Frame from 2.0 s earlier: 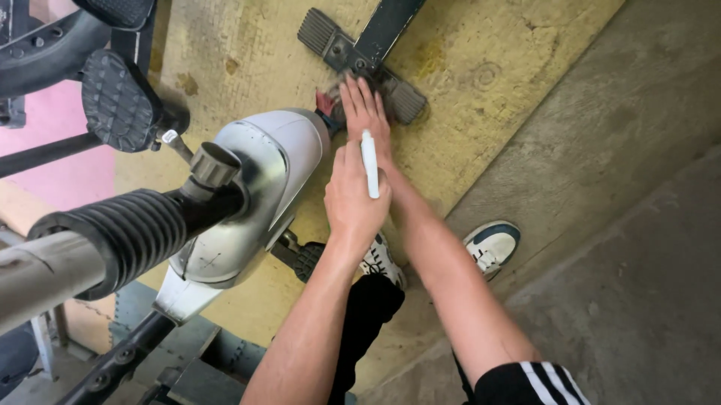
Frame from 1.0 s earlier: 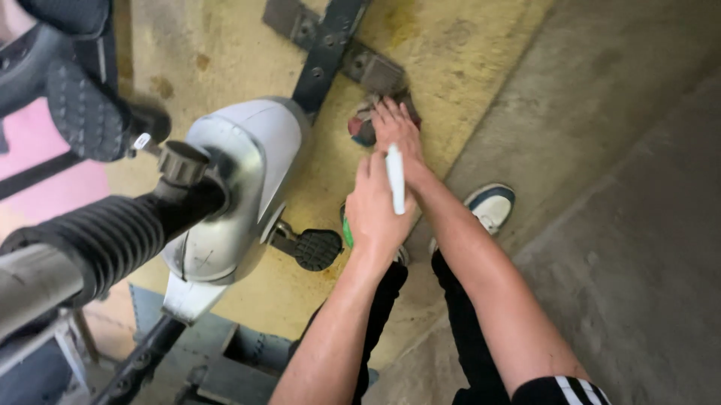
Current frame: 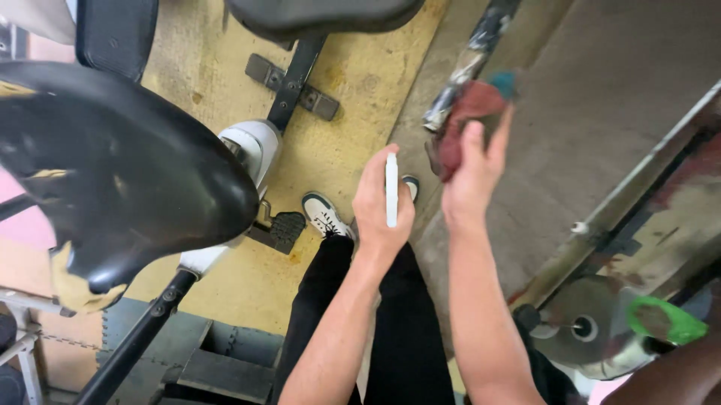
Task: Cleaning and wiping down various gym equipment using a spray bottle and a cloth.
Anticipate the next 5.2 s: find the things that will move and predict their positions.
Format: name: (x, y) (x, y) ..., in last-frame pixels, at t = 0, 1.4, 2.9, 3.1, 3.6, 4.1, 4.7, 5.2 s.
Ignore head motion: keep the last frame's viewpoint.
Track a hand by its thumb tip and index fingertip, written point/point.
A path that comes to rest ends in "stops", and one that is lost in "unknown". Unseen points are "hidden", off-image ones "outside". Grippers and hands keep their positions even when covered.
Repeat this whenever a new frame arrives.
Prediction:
green spray bottle with white nozzle: (391, 192) (419, 87) outside outside outside outside (449, 19) outside
red, teal and brown cloth: (469, 121) outside outside outside outside (512, 1) outside outside
left hand: (394, 182)/(390, 147) (442, 73)/(436, 44) outside outside outside outside outside outside
right hand: (473, 127)/(499, 101) outside outside outside outside (486, 8)/(482, 30) outside (480, 6)/(483, 3)

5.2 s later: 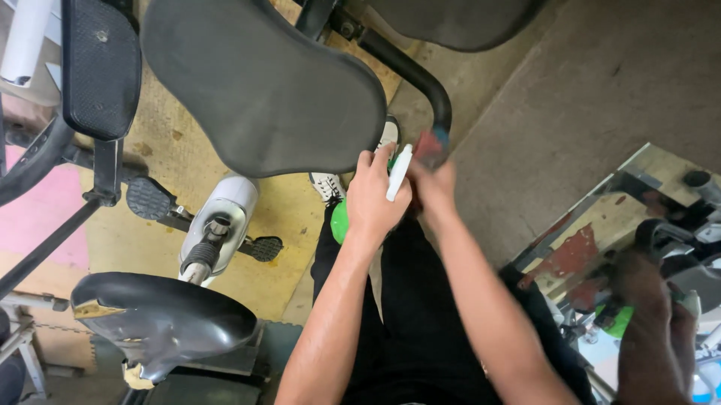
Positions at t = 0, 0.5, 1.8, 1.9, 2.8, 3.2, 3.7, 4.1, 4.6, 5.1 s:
green spray bottle with white nozzle: (381, 191) (379, 194) (329, 188) (321, 186) (307, 180) (306, 186) (288, 231) (259, 242) (271, 246) (301, 214)
red, teal and brown cloth: (430, 149) (424, 102) (430, 104) (398, 93) (381, 78) (385, 116) (340, 157) (282, 168) (359, 158) (361, 83)
left hand: (399, 177)/(393, 145) (397, 181)/(391, 148) (342, 174)/(323, 141) (335, 173)/(309, 132) (333, 166)/(306, 125) (313, 179)/(295, 140) (293, 226)/(266, 192) (260, 225)/(241, 208) (277, 242)/(242, 215) (313, 207)/(292, 170)
right hand: (410, 159)/(416, 149) (420, 126)/(443, 80) (414, 118)/(443, 80) (373, 115)/(412, 62) (370, 83)/(385, 60) (368, 114)/(394, 102) (368, 142)/(355, 137) (322, 145)/(300, 154) (386, 146)/(382, 144) (337, 114)/(336, 78)

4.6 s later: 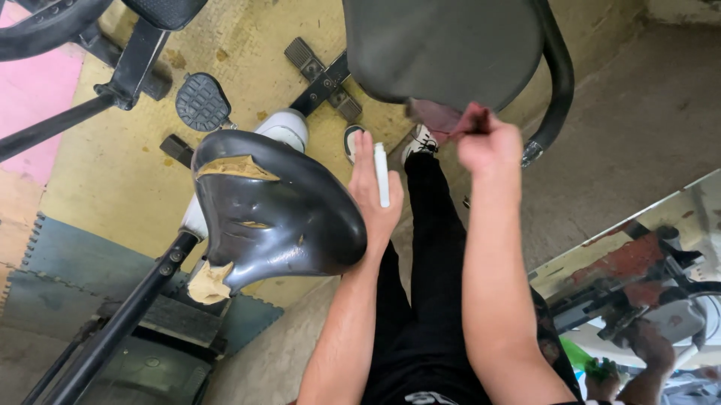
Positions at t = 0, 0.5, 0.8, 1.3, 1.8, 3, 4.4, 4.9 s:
green spray bottle with white nozzle: (381, 175) (417, 150) (426, 135) (450, 113) (452, 116) (282, 400) outside outside
red, teal and brown cloth: (451, 119) (514, 30) outside (504, 8) (519, 31) (301, 270) outside outside
left hand: (386, 174)/(362, 132) (434, 145)/(426, 98) (454, 125)/(450, 78) (487, 111)/(472, 62) (480, 115)/(474, 64) (286, 385)/(246, 374) outside outside
right hand: (485, 113)/(483, 109) (469, 59)/(489, 18) outside (510, 24)/outside (513, 46)/(527, 15) (309, 284)/(288, 258) outside outside

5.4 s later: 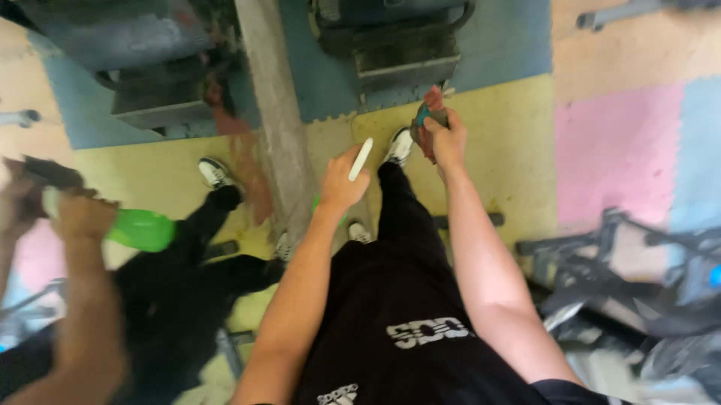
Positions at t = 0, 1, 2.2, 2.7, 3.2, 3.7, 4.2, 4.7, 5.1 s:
green spray bottle with white nozzle: (350, 170) (393, 78) (368, 74) (365, 83) (359, 77) (342, 89) (345, 82) (355, 76) (363, 80)
red, teal and brown cloth: (429, 121) (458, 73) (446, 47) (449, 47) (388, 61) (366, 59) (367, 63) (437, 50) (394, 63)
left hand: (358, 167)/(364, 145) (416, 69)/(411, 69) (375, 71)/(374, 57) (372, 80)/(370, 66) (365, 77)/(363, 62) (348, 86)/(346, 73) (351, 79)/(348, 65) (363, 72)/(359, 58) (374, 77)/(372, 64)
right hand: (426, 121)/(428, 112) (456, 70)/(459, 69) (432, 60)/(438, 47) (441, 61)/(441, 50) (391, 83)/(388, 60) (361, 71)/(359, 61) (358, 73)/(360, 58) (425, 57)/(434, 44) (399, 75)/(399, 53)

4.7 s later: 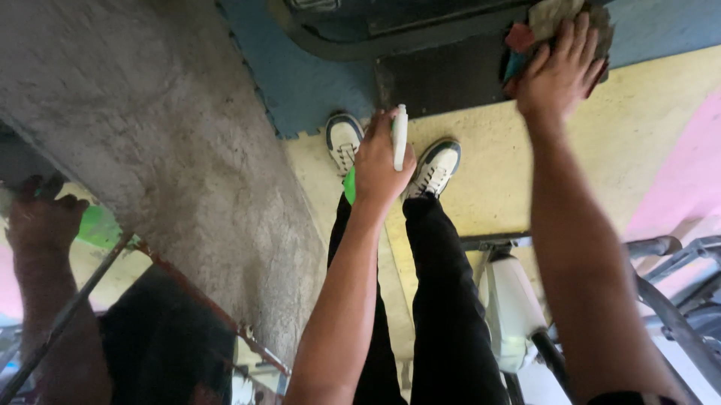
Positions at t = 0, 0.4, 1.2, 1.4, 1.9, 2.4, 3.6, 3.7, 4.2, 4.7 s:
green spray bottle with white nozzle: (386, 153) (400, 146) (429, 159) (418, 161) (396, 158) (373, 172) (321, 144) (323, 143) (355, 124) (417, 99)
red, teal and brown cloth: (553, 43) (455, 72) (545, 94) (445, 114) (516, 99) (529, 99) hidden hidden (403, 44) outside
left hand: (401, 143)/(394, 109) (420, 138)/(417, 107) (442, 153)/(436, 119) (428, 157)/(420, 128) (398, 160)/(390, 131) (387, 167)/(372, 137) (324, 138)/(309, 113) (325, 137)/(311, 115) (364, 125)/(349, 88) (428, 95)/(422, 60)
right hand: (523, 55)/(547, 23) (464, 98)/(471, 52) (543, 95)/(564, 79) (452, 112)/(448, 99) (516, 94)/(501, 92) (559, 77)/(522, 76) (338, 70)/(307, 37) (387, 72)/(344, 50) (390, 78)/(383, 34) (558, 22)/outside

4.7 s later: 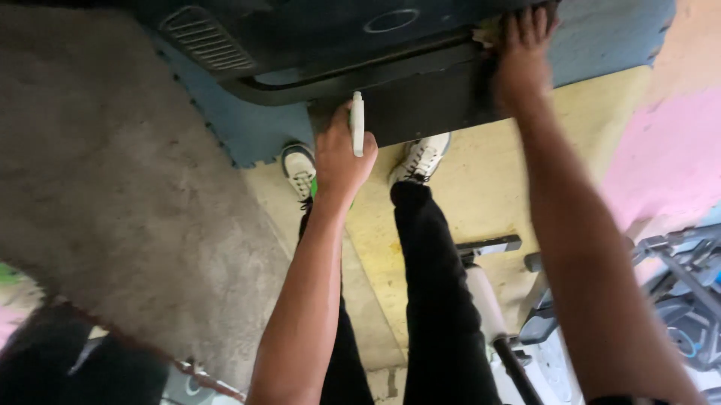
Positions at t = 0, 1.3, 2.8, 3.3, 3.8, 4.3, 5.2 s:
green spray bottle with white nozzle: (350, 136) (407, 110) (429, 52) (415, 45) (377, 71) (370, 77) (325, 117)
red, teal and brown cloth: (501, 30) outside hidden outside (514, 1) outside (424, 17)
left hand: (360, 132)/(352, 100) (412, 111)/(403, 36) (475, 51)/outside (453, 30)/outside (400, 64)/outside (396, 66)/outside (350, 106)/(339, 40)
right hand: (486, 53)/(509, 11) outside unknown

